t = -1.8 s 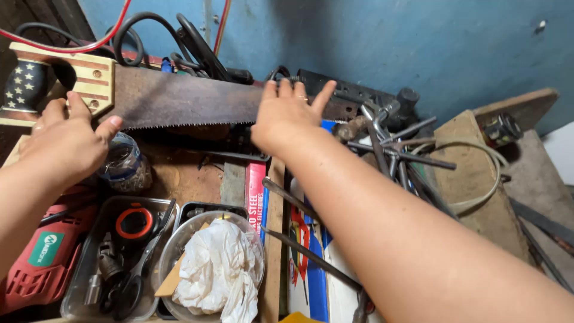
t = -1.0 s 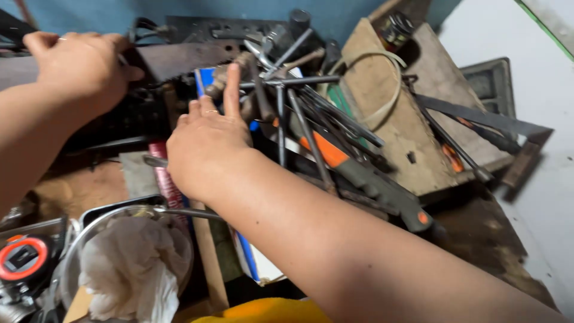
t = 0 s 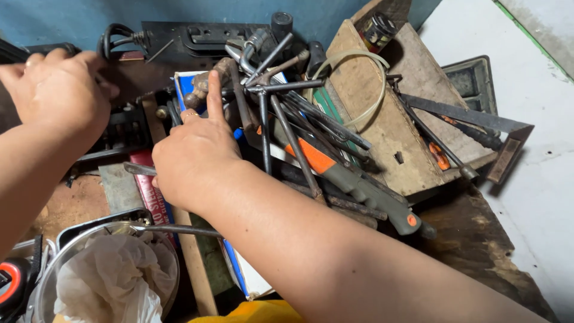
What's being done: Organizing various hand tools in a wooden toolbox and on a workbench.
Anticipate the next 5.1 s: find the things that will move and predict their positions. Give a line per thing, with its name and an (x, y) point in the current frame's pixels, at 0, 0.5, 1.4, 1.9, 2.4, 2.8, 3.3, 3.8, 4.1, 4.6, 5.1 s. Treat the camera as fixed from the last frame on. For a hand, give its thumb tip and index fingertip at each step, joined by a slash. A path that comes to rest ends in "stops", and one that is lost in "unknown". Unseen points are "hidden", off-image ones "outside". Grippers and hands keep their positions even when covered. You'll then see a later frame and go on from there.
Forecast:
loop of translucent tubing: (350, 90) (350, 90) (350, 90) (350, 90) (379, 94) (362, 79) (357, 56) (341, 78) (353, 82) (342, 79) (342, 79)
dark T-handle socket wrench: (429, 133) (429, 133) (429, 133) (429, 133) (429, 133) (429, 133) (429, 133) (429, 133) (429, 126) (428, 119) (441, 119)
left hand: (110, 83)/(95, 76) (164, 81)/(160, 51) (135, 74)/(124, 22) (168, 79)/(189, 70) (398, 81)/(398, 69) (389, 155)/(365, 120) (376, 169)/(347, 153) (372, 163)/(353, 157) (371, 165)/(353, 159) (377, 164)/(361, 158) (379, 169)/(360, 167)
right hand: (165, 179)/(182, 171) (179, 164)/(182, 166) (186, 174)/(188, 176) (191, 130)/(190, 135) (391, 52)/(384, 61) (361, 105)/(350, 103) (360, 74)/(365, 46) (349, 98)/(346, 84) (380, 90)/(373, 90) (394, 123)/(393, 128) (409, 115)/(409, 120)

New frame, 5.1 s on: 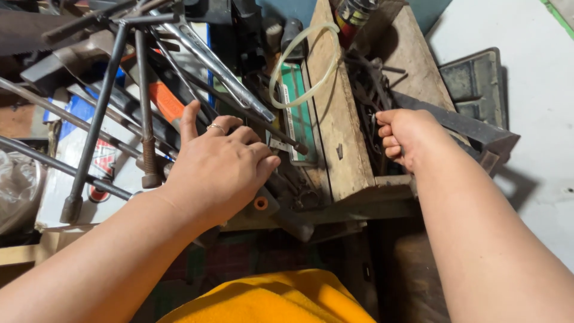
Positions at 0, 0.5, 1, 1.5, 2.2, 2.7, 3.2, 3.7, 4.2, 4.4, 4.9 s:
dark T-handle socket wrench: (381, 117) (383, 121) (395, 132) stops
thin rusty socket wrench: (238, 109) (238, 109) (238, 109) (238, 109) (238, 109) (279, 141) (232, 105) (211, 90) (244, 115) stops
chrome L-shaped socket wrench: (215, 63) (215, 63) (215, 63) (215, 63) (215, 63) (215, 63) (215, 63) (215, 63) (215, 63) (204, 51) (202, 45)
left hand: (271, 162)/(263, 157) (276, 159)/(262, 156) (317, 139)/(303, 138) (300, 159)/(288, 146) (280, 135)/(269, 146) (292, 117)/(298, 106) (192, 101)/(113, 53) (182, 88)/(113, 37) (196, 78)/(113, 27) (196, 72)/(120, 18) (205, 79)/(123, 19)
right hand: (380, 116)/(379, 122) (376, 125)/(376, 131) (366, 132)/(361, 139) (362, 129)/(361, 139) (349, 103)/(345, 88) (282, 151)/(284, 157) (260, 133)/(256, 132) (239, 129)/(239, 124) (261, 86)/(262, 79) (235, 77)/(250, 50) (222, 92)/(217, 58)

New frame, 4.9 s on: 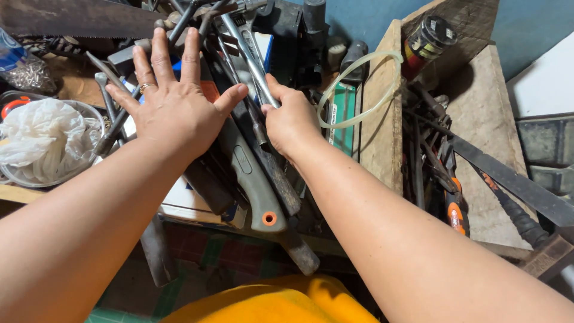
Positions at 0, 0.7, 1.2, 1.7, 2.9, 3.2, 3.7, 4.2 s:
dark T-handle socket wrench: (417, 170) (417, 170) (417, 170) (429, 200) (350, 133) (338, 141) (317, 149) (326, 161)
chrome L-shaped socket wrench: (251, 61) (262, 73) (247, 73) stops
left hand: (246, 92)/(189, 29) (247, 92)/(191, 24) (331, 110)/(314, 19) (340, 190)/(348, 159) (368, 246)/(384, 218) (358, 256)/(359, 214) (353, 247)/(345, 210) (377, 229)/(364, 178)
right hand: (262, 107)/(266, 75) (286, 134)/(315, 91) (435, 149)/(442, 132) (418, 172)/(413, 179) (338, 138)/(344, 143) (326, 142)/(334, 142) (312, 173)/(320, 155) (351, 108)/(334, 103)

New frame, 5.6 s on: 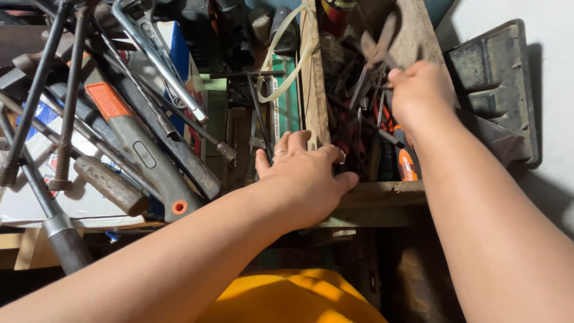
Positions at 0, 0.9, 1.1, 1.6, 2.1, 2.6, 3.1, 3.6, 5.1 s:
rusty metal snips: (375, 65) (253, 109) (257, 120) (270, 133) (270, 133) (270, 133) (270, 133) (270, 133) hidden
orange and black handled pliers: (404, 157) (404, 157) (404, 157) (404, 157) (404, 157) (409, 133) (394, 114) (394, 107) (414, 51)
metal try square: (489, 135) (489, 135) (489, 135) (489, 135) (489, 135) (489, 135) (478, 135) (479, 137) (444, 145)
left hand: (353, 180)/(337, 156) (313, 248)/(290, 183) (306, 247)/(278, 184) (314, 235)/(286, 160) (376, 195)/(358, 119) (362, 201)/(351, 137) (363, 202)/(349, 137) (367, 178)/(340, 160) (362, 100)/(372, 110)
right hand: (390, 72)/(396, 86) (264, 105)/(277, 121) (262, 125)/(279, 131) (266, 121)/(273, 123) (418, 151)/(412, 140) (394, 141)/(407, 134) (399, 124)/(409, 107) (400, 124)/(414, 110) outside/(429, 3)

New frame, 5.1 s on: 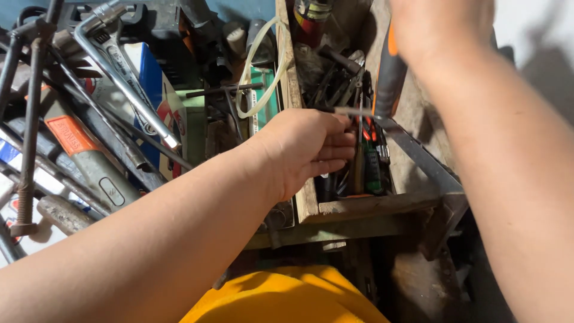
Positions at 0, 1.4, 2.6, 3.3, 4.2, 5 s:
orange and black handled pliers: (389, 67) hidden hidden (246, 167) stops
thin metal rod tool with thick crosshead: (341, 61) (341, 61) (341, 61) hidden (371, 43) (267, 134)
left hand: (341, 119)/(352, 127) (279, 132)/(290, 132) (342, 120)/(306, 68) (326, 155)/(322, 99) (332, 139)/(310, 92) (273, 168)/(282, 182)
right hand: (392, 9)/(401, 16) (267, 117)/(259, 129) (363, 69)/(351, 76) (317, 72)/(315, 76) (383, 18)/outside (270, 148)/(260, 148)

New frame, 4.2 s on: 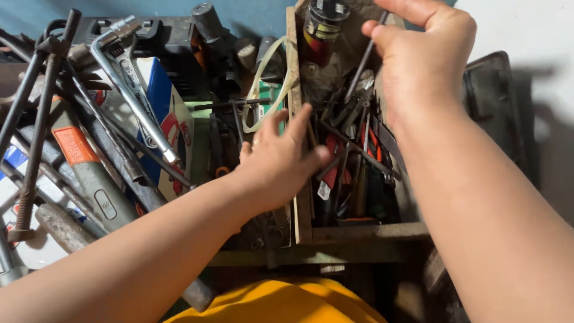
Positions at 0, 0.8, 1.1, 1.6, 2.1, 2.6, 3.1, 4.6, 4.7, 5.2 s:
thin metal rod tool with thick crosshead: (366, 56) (256, 150) (262, 126) (272, 136) (264, 136) (256, 137) stops
left hand: (325, 155)/(305, 105) (259, 185)/(268, 198) (272, 135)/(279, 144) (277, 167)/(286, 173) (311, 149)/(286, 128) (334, 207)/(309, 167) (306, 209)/(310, 192) (342, 208)/(312, 184) (324, 215)/(321, 188) (338, 208)/(309, 184)
right hand: (376, 31)/(381, 3) (258, 164)/(251, 162) (293, 171)/(274, 175) (268, 213)/(277, 185) (303, 185)/(292, 186) (357, 175)/(356, 176) (348, 174)/(350, 180) (356, 193)/(365, 178) (356, 192)/(364, 179) (361, 186)/(386, 162)

